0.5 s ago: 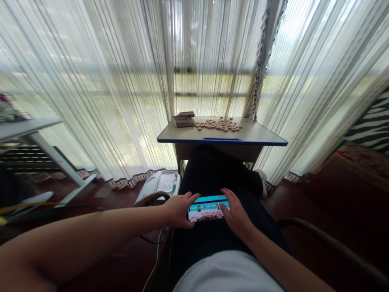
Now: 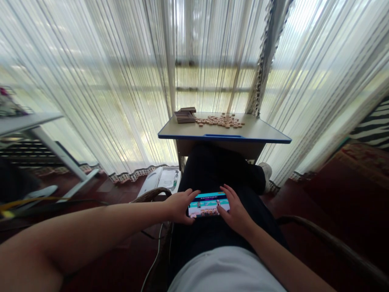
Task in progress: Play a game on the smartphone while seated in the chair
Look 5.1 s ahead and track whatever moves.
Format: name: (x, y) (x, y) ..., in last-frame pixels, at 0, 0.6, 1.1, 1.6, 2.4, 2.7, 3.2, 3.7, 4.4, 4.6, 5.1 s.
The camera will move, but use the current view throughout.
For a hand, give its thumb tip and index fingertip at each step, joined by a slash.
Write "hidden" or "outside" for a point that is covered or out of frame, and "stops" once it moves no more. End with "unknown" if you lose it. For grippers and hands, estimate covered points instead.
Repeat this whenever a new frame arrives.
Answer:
right hand: (220, 207)/(221, 189) (219, 208)/(221, 190) (222, 212)/(221, 191) (219, 209)/(220, 190) (222, 213)/(220, 191) (219, 210)/(219, 191) (218, 209)/(219, 193) (218, 221)/(211, 212) (217, 229)/(209, 220) (218, 227)/(210, 219) (218, 225)/(212, 212)

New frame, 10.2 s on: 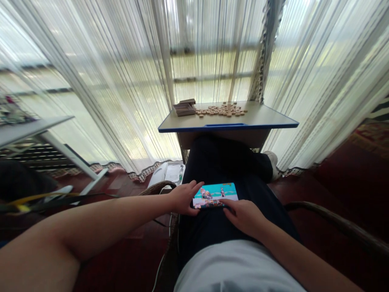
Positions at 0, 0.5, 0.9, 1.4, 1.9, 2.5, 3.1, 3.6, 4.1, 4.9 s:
right hand: (226, 209)/(220, 201) (227, 207)/(221, 201) (227, 205)/(222, 202) (226, 207)/(220, 199) (226, 206)/(220, 198) (231, 201)/(225, 195) (232, 198)/(227, 195) (228, 202)/(223, 190) (226, 214)/(218, 204) (224, 211)/(218, 204)

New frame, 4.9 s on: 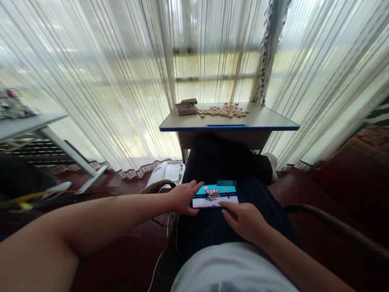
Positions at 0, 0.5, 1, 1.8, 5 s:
left hand: (197, 211)/(204, 181) (197, 211)/(203, 181) (198, 212)/(204, 181) (199, 214)/(205, 182) (201, 187)/(203, 179)

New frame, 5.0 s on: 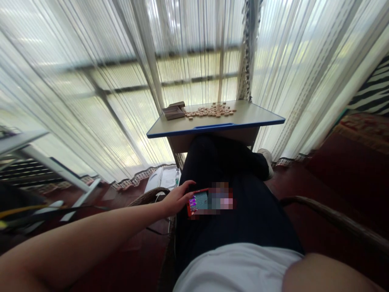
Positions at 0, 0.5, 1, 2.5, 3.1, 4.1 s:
left hand: (193, 193)/(195, 184) (194, 200)/(195, 184) (193, 198)/(195, 184) (195, 200)/(195, 185) (195, 198)/(195, 185) (193, 232)/(200, 189)

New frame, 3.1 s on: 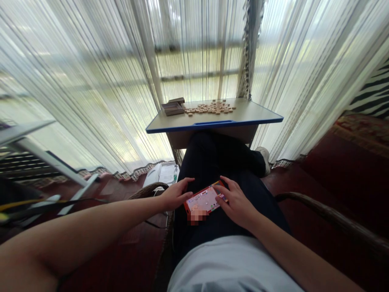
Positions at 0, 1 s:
left hand: (193, 193)/(194, 180) (190, 224)/(198, 184)

